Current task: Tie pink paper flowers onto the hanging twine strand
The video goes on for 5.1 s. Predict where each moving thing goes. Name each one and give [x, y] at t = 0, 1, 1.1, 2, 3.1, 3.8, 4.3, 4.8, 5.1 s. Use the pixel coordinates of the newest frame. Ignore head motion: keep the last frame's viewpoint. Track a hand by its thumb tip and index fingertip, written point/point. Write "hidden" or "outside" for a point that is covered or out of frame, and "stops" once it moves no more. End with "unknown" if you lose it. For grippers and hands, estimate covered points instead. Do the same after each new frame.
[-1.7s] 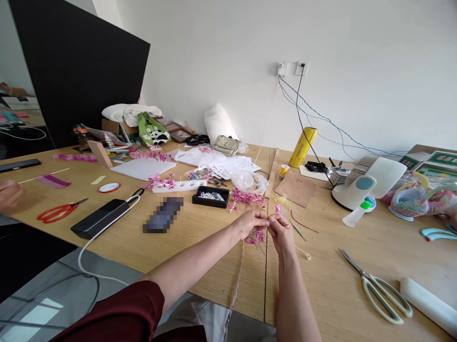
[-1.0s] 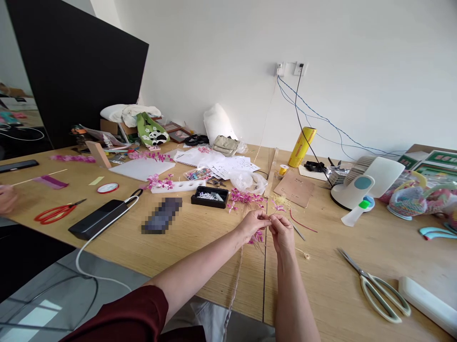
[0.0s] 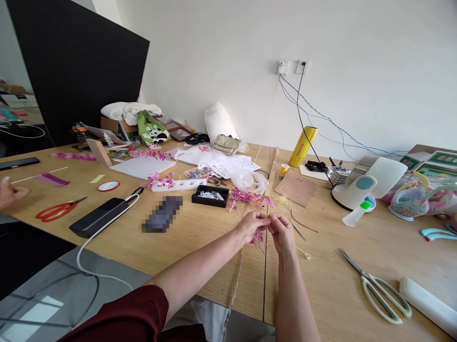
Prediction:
right hand: [272, 216]/[272, 219] [269, 217]/[269, 222] [268, 217]/[267, 221] [267, 217]/[266, 221] [266, 217]/[265, 221] stops

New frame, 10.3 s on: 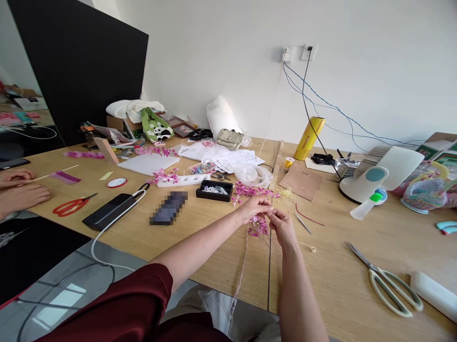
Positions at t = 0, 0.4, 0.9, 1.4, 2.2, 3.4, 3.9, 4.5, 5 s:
cream-handled scissors: [384, 281] [384, 281] [384, 281] [370, 268] [361, 279] [267, 256] [352, 265] [360, 277] [360, 277]
thin cream string with tangled end: [311, 248] [311, 248] [309, 246] [301, 242] [298, 241] [300, 249] stops
left hand: [274, 209]/[271, 210] [270, 207]/[265, 207] [267, 210]/[261, 210] [260, 208]/[255, 210] [257, 205]/[253, 208] [265, 215]/[261, 218] [260, 210]/[257, 213] [267, 212]/[263, 216] [267, 215]/[263, 217]
right hand: [268, 211]/[268, 217] [268, 212]/[268, 215] [265, 214]/[266, 218] [370, 269]/[369, 269] [350, 285]/[352, 280] [265, 251]/[262, 263] [344, 268]/[353, 284] [306, 241]/[305, 239] [263, 224]/[263, 221]

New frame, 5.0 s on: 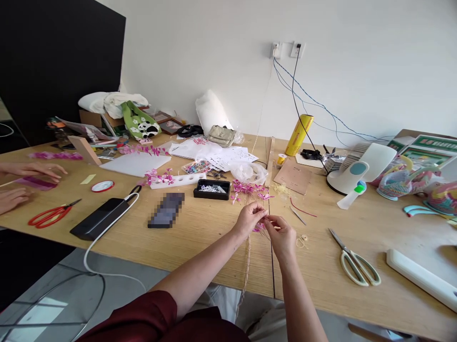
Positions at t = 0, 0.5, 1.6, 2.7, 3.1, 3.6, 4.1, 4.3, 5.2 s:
left hand: [269, 212]/[265, 214] [266, 213]/[263, 215] [270, 215]/[262, 217] [264, 209]/[257, 212] [261, 210]/[256, 214] [260, 211]/[257, 214] [259, 211]/[257, 214] [258, 211]/[257, 214] [255, 202]/[251, 204]
right hand: [266, 220]/[264, 218] [264, 219]/[262, 221] [263, 220]/[261, 221] [256, 216]/[256, 220] [256, 215]/[256, 219] [255, 215]/[255, 220] [254, 215]/[254, 220] [253, 215]/[252, 220] [274, 219]/[272, 222]

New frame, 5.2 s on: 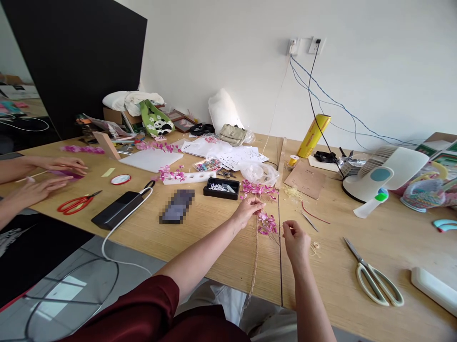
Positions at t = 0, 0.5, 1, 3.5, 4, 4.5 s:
left hand: [266, 204]/[262, 207] [270, 208]/[266, 212] [254, 203]/[254, 201] unknown
right hand: [285, 223]/[283, 227] [268, 206]/[268, 208] [270, 191]/[271, 194] [239, 212]/[237, 199] unknown

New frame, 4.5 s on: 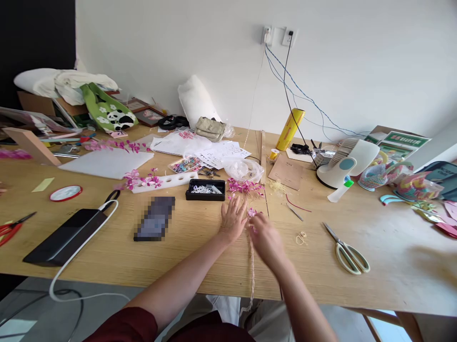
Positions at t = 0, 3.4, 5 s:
left hand: [247, 217]/[248, 203] [286, 247]/[281, 251] unknown
right hand: [252, 226]/[248, 225] [322, 236]/[315, 234] [331, 239]/[325, 238]

